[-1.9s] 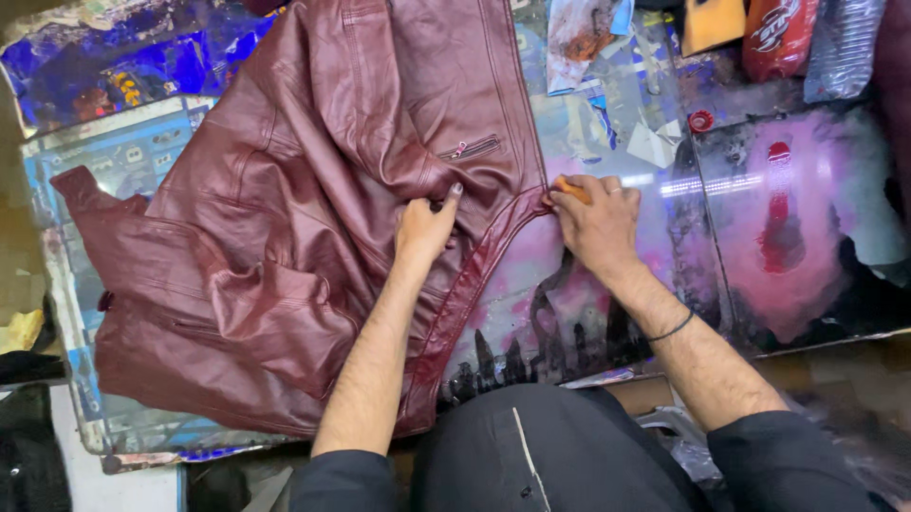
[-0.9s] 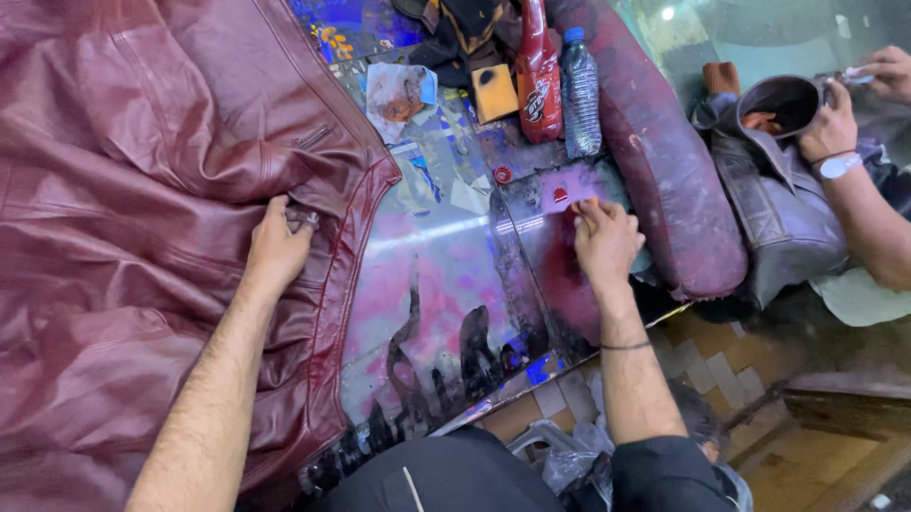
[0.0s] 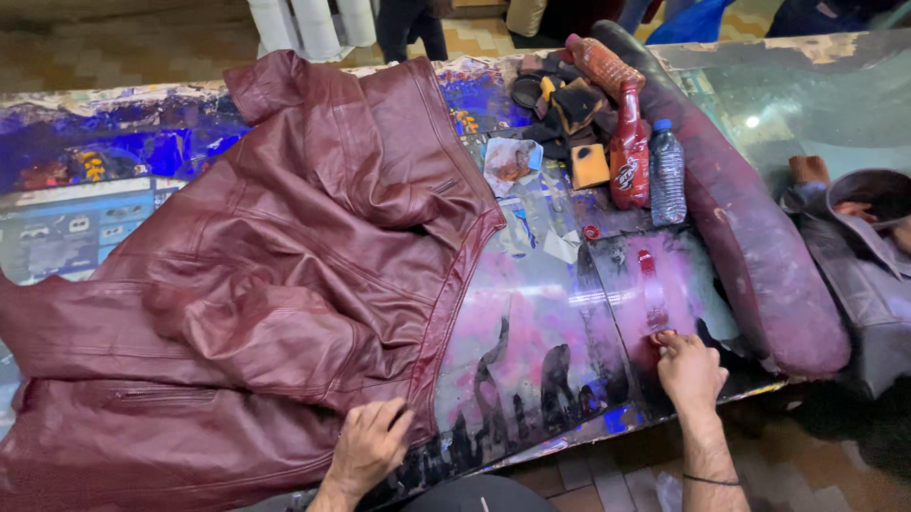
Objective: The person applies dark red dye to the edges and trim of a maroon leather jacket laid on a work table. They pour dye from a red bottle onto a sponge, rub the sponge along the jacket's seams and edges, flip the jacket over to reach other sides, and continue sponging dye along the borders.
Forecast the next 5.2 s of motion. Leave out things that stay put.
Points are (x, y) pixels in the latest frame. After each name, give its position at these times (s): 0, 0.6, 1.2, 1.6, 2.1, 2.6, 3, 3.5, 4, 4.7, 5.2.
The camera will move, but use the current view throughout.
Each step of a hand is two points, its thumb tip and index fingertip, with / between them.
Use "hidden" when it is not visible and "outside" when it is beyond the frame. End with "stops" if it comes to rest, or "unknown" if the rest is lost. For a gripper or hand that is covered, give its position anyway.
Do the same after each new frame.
maroon leather jacket: (270, 292) (259, 301) (266, 318) (264, 320) (267, 321) (269, 321) (275, 319) (277, 322) (273, 317) (278, 313) (278, 309)
red-stained orange sponge: (662, 340) (539, 381) (480, 396) (435, 377) (430, 397) (433, 428) (437, 422) (431, 407) (436, 422) (431, 421) (427, 419)
left hand: (405, 437)/(410, 409) (400, 458)/(408, 427) (409, 433)/(415, 389) (424, 441)/(406, 379) (427, 446)/(409, 378) (425, 453)/(409, 381) (421, 457)/(408, 387) (415, 457)/(401, 383) (403, 451)/(400, 390) (372, 419)/(397, 370) (379, 417)/(390, 367)
right hand: (665, 351)/(659, 340) (555, 391)/(568, 363) (490, 405)/(498, 380) (445, 399)/(424, 386) (445, 415)/(428, 399) (443, 439)/(424, 425) (445, 437)/(420, 427) (444, 431)/(420, 417) (450, 442)/(423, 434) (430, 451)/(411, 439) (433, 444)/(408, 429)

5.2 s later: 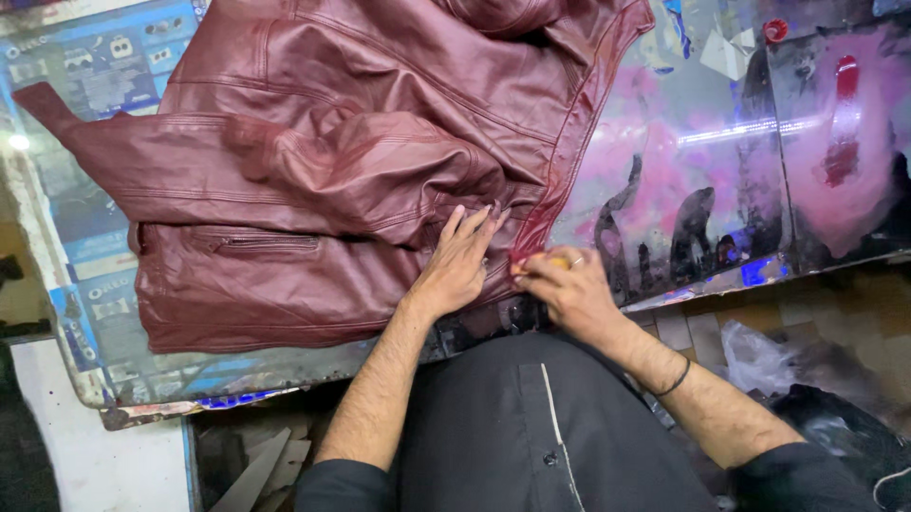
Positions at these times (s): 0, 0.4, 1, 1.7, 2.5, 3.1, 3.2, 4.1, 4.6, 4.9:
maroon leather jacket: (363, 142) (361, 146) (361, 148) (358, 130) (368, 106) (350, 119) (352, 116) (350, 133) (347, 140) (343, 144)
red-stained orange sponge: (538, 265) (543, 263) (536, 241) (654, 210) (657, 216) (595, 90) (632, 51) (637, 69) (636, 102) (628, 84)
left hand: (480, 262)/(497, 209) (490, 285)/(500, 219) (487, 285)/(496, 226) (467, 330)/(460, 280) (572, 150)/(575, 78) (571, 122)/(534, 40) (572, 122)/(536, 39) (566, 198)/(566, 142) (524, 217)/(478, 153) (526, 215)/(478, 151)
right hand: (544, 290)/(518, 274) (548, 289)/(524, 274) (552, 259)/(540, 241) (660, 221)/(678, 198) (669, 225)/(686, 199) (609, 117)/(599, 95) (624, 82)/(614, 58) (636, 93)/(653, 58) (633, 123)/(650, 90) (605, 114)/(610, 85)

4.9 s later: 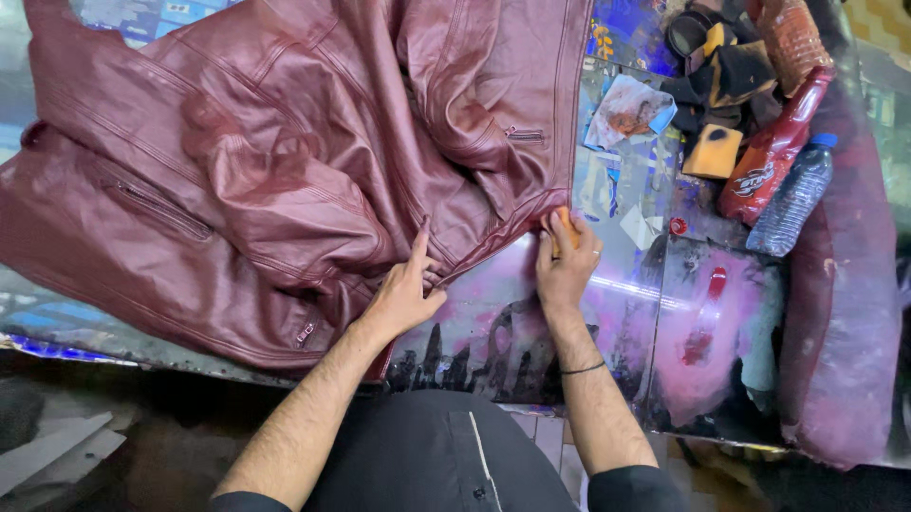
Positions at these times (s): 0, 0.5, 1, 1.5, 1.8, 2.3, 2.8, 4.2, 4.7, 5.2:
maroon leather jacket: (306, 164) (307, 165) (306, 169) (301, 170) (301, 183) (305, 190) (305, 193) (321, 185) (343, 162) (318, 168)
red-stained orange sponge: (561, 223) (529, 246) (497, 269) (494, 280) (496, 285) (498, 293) (431, 353) (537, 269) (728, 331) (720, 331)
left hand: (442, 292)/(422, 221) (439, 292)/(420, 221) (445, 304)/(429, 226) (447, 311)/(450, 255) (401, 360)/(417, 317) (375, 371)/(370, 355) (375, 377)/(372, 360) (362, 378)/(356, 364) (358, 354)/(342, 335) unknown
right hand: (537, 238)/(546, 218) (512, 259)/(522, 238) (491, 282)/(492, 260) (477, 299)/(476, 279) (487, 296)/(489, 274) (482, 312)/(479, 293) (426, 362)/(426, 345) (525, 280)/(531, 263) (708, 315)/(772, 316) (607, 126)/(618, 112)

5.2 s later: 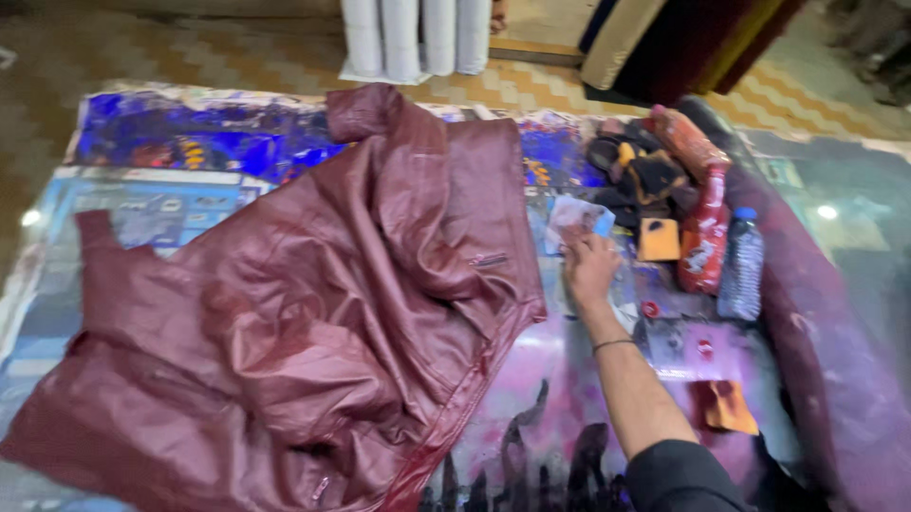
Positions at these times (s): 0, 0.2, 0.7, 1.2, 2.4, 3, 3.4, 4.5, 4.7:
maroon leather jacket: (320, 320) (314, 323) (327, 327) (376, 266) (227, 337) (73, 115) (138, 84) (194, 169) (193, 165)
right hand: (560, 239)/(565, 227) (558, 241)/(566, 235) (524, 266)/(546, 235) (474, 241)/(495, 230) (273, 343)/(318, 331) outside outside/(241, 4) (378, 349)/(395, 330) (389, 365)/(406, 351)

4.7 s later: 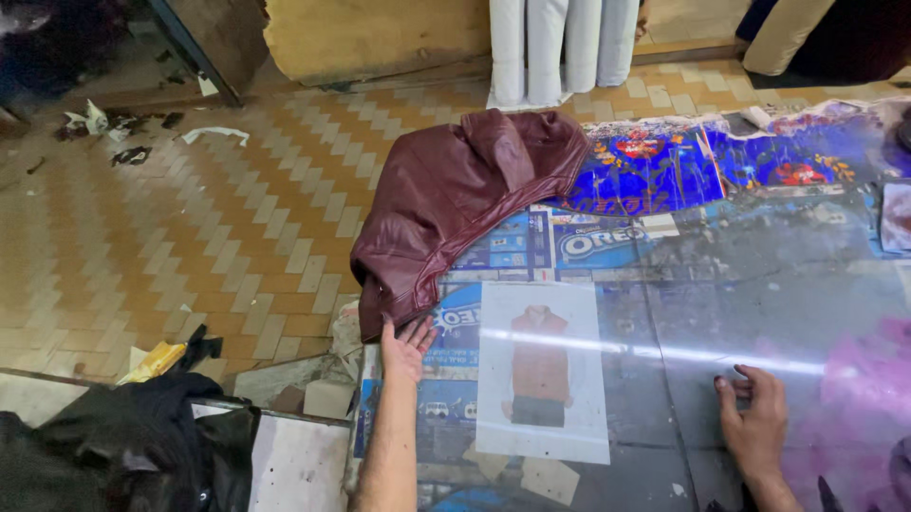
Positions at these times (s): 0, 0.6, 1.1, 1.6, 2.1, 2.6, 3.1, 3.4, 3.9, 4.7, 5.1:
maroon leather jacket: (455, 199) (443, 176) (455, 244) (454, 235) (454, 235) (454, 235) (454, 235) hidden hidden hidden hidden
left hand: (377, 299)/(414, 299) (379, 248)/(386, 242) (536, 304)/(545, 299) (550, 342)/(536, 326) (609, 438)/(615, 409) (603, 393)/(592, 362) (634, 391)/(609, 367) (726, 344)/(702, 312) outside outside outside
right hand: (720, 375)/(740, 361) (712, 368)/(728, 359) (713, 371)/(732, 360) (710, 370)/(736, 356) (712, 377)/(739, 359) (709, 395)/(727, 378) outside outside outside outside outside

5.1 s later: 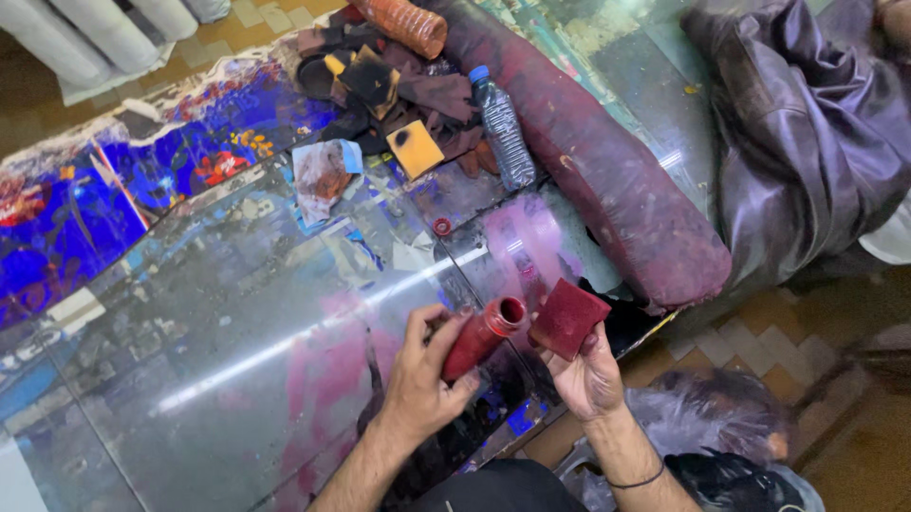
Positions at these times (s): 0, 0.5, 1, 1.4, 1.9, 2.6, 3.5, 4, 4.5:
red-stained orange sponge: (568, 319) (564, 348) (556, 352) (554, 345) (542, 342) (549, 344) (554, 344) (525, 347) (532, 345)
red dye bottle: (475, 341) (474, 402) (468, 409) (469, 406) (479, 404) (476, 404) (466, 398) (460, 398) (470, 405)
left hand: (477, 371)/(464, 310) (476, 443)/(469, 380) (474, 449)/(464, 388) (473, 444)/(460, 386) (484, 446)/(468, 390) (482, 443)/(461, 382) (473, 438)/(450, 380) (469, 435)/(444, 378) (480, 445)/(458, 387)
right hand: (596, 339)/(577, 299) (571, 367)/(574, 324) (555, 367)/(561, 326) (554, 367)/(564, 318) (546, 368)/(557, 323) (547, 371)/(561, 319) (553, 370)/(567, 326) (533, 367)/(540, 324) (526, 364)/(539, 323)

